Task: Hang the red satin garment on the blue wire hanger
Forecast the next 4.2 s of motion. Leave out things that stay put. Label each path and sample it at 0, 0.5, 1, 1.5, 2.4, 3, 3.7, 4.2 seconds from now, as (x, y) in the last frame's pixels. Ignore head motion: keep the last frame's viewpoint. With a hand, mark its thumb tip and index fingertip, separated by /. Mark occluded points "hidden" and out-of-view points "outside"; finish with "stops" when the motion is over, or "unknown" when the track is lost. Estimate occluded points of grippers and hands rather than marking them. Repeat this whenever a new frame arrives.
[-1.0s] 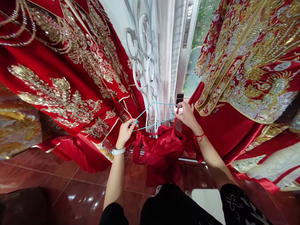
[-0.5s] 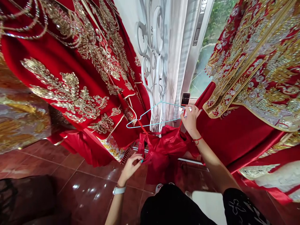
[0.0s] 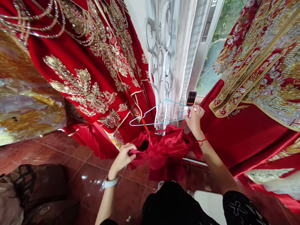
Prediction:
red satin garment: (164, 149) (165, 150) (164, 151) (164, 151) (165, 150) (167, 146) (169, 144) (177, 152)
blue wire hanger: (165, 112) (165, 112) (165, 112) (164, 112) (167, 113) (168, 111) (169, 111) (171, 114)
left hand: (134, 155)/(135, 154) (135, 131)/(139, 134) (135, 132)/(135, 129) (133, 129)/(130, 124) (143, 125)/(141, 122) (146, 122)/(143, 119) (147, 123)/(144, 121) (148, 125)/(145, 124)
right hand: (187, 116)/(186, 111) (188, 117)/(187, 113) (187, 117)/(186, 114) (187, 118)/(186, 114) (187, 118)/(186, 114) (189, 139)/(189, 138) (205, 125)/(206, 122) (232, 133)/(249, 137)

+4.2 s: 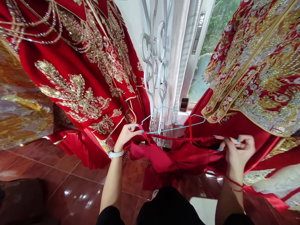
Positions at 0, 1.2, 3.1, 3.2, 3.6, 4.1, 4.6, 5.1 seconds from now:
red satin garment: (172, 157) (168, 152) (161, 155) (161, 154) (161, 152) (161, 154) (162, 155) (162, 151)
blue wire hanger: (166, 119) (164, 117) stops
right hand: (223, 138)/(237, 141) (184, 116)/(182, 109) (168, 124)/(168, 107) (168, 124)/(168, 107) (168, 124)/(168, 108) (141, 123)/(139, 118) (143, 129)/(139, 127) (170, 125)/(167, 122)

